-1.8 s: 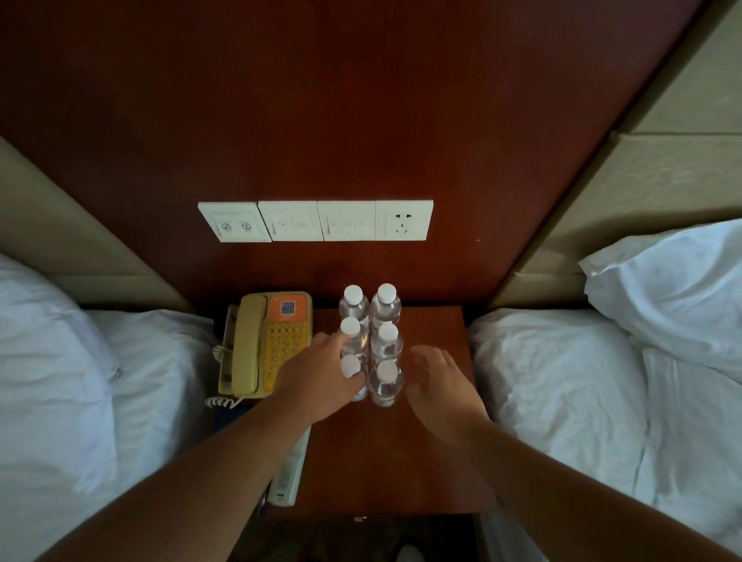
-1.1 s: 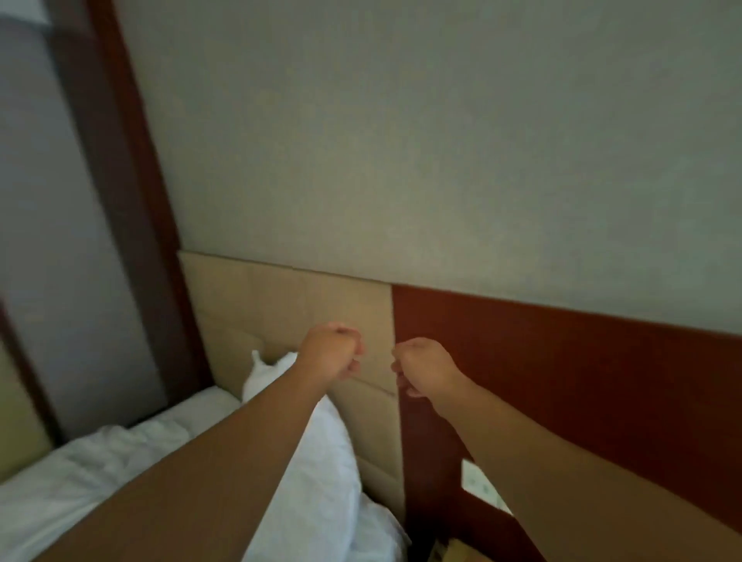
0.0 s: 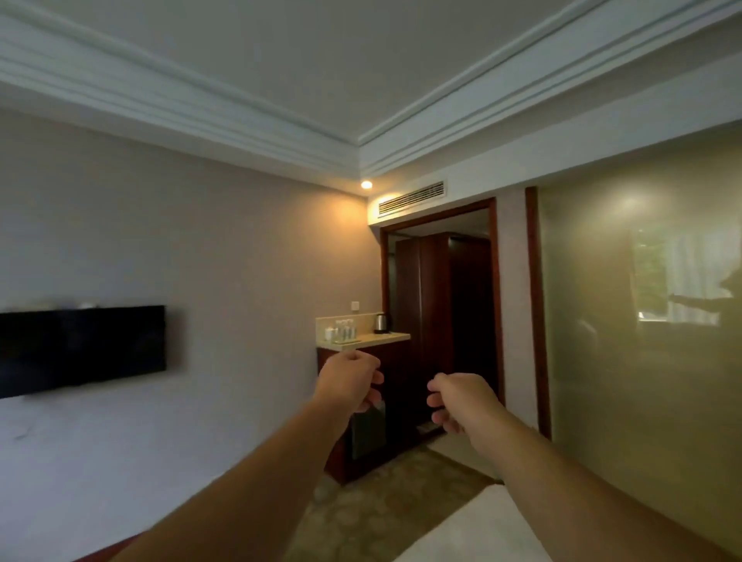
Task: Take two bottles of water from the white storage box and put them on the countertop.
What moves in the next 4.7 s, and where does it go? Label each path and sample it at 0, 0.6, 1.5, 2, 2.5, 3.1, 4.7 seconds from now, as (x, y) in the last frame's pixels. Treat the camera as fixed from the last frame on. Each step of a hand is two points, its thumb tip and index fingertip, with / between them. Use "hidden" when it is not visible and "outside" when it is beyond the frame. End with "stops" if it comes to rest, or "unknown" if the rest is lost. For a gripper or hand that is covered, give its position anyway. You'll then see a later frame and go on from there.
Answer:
left hand: (372, 360)/(380, 367) (242, 354)/(248, 357) (204, 349)/(207, 351) (222, 362)/(224, 362) (231, 376)/(234, 375) (233, 416)/(235, 415) (234, 493)/(232, 501)
right hand: (436, 383)/(430, 388) (289, 368)/(284, 371) (248, 362)/(245, 364) (252, 368)/(250, 371) (253, 384)/(251, 386) (251, 419)/(250, 421) (254, 502)/(254, 507)

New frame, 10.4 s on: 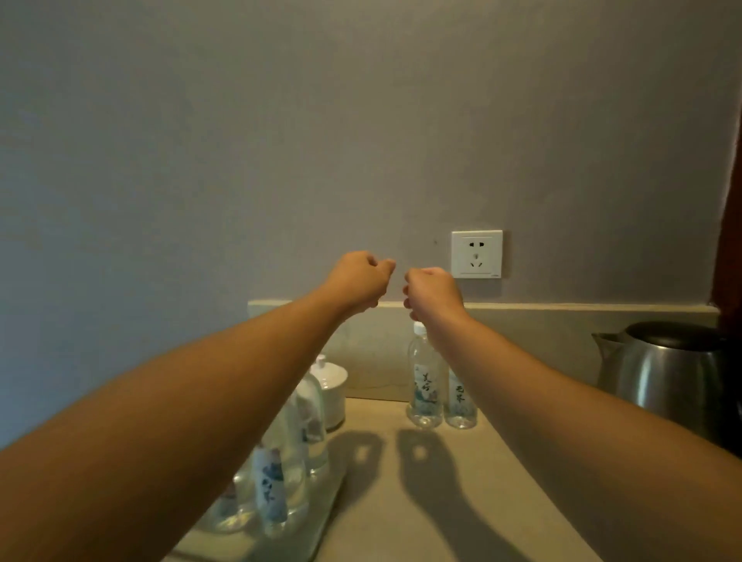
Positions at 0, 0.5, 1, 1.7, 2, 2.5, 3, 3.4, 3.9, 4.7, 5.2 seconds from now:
left hand: (389, 259)/(385, 281) (14, 260)/(27, 305) outside outside outside outside outside outside outside outside outside
right hand: (410, 275)/(403, 278) (94, 283)/(76, 298) outside outside outside outside outside outside outside outside outside

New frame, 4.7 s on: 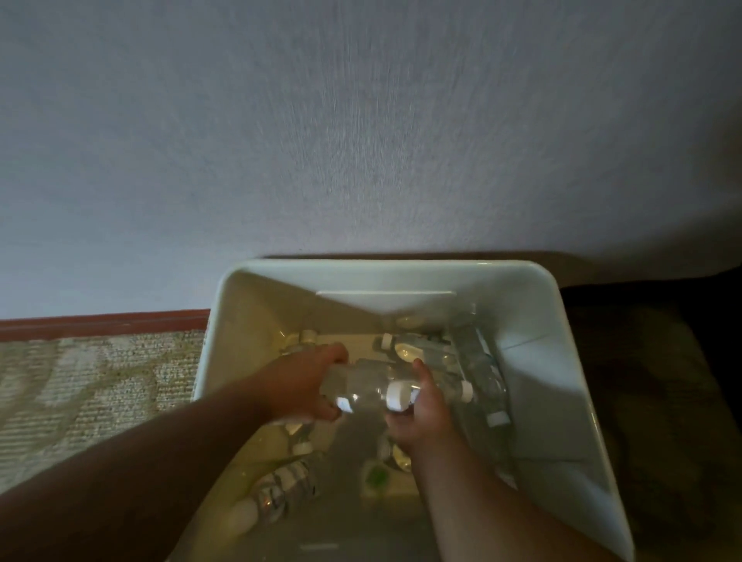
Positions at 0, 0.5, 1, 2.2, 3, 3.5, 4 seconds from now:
clear water bottle with white cap: (365, 386) (326, 309) hidden hidden hidden hidden hidden
clear water bottle with white cap: (429, 388) (419, 358) hidden hidden hidden hidden hidden
left hand: (343, 416)/(351, 365) (351, 307)/(347, 300) unknown
right hand: (401, 363)/(396, 373) (441, 303)/(395, 332) unknown

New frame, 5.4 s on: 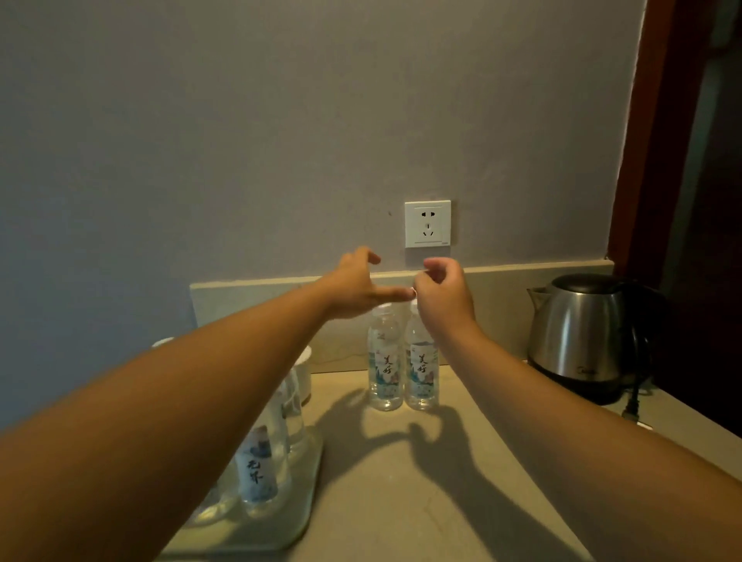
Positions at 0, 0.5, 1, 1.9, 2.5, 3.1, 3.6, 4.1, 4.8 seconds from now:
left hand: (418, 295)/(380, 261) (40, 211)/(54, 255) outside outside outside outside outside outside outside
right hand: (419, 274)/(423, 259) (113, 241)/(102, 240) outside outside outside outside outside outside outside

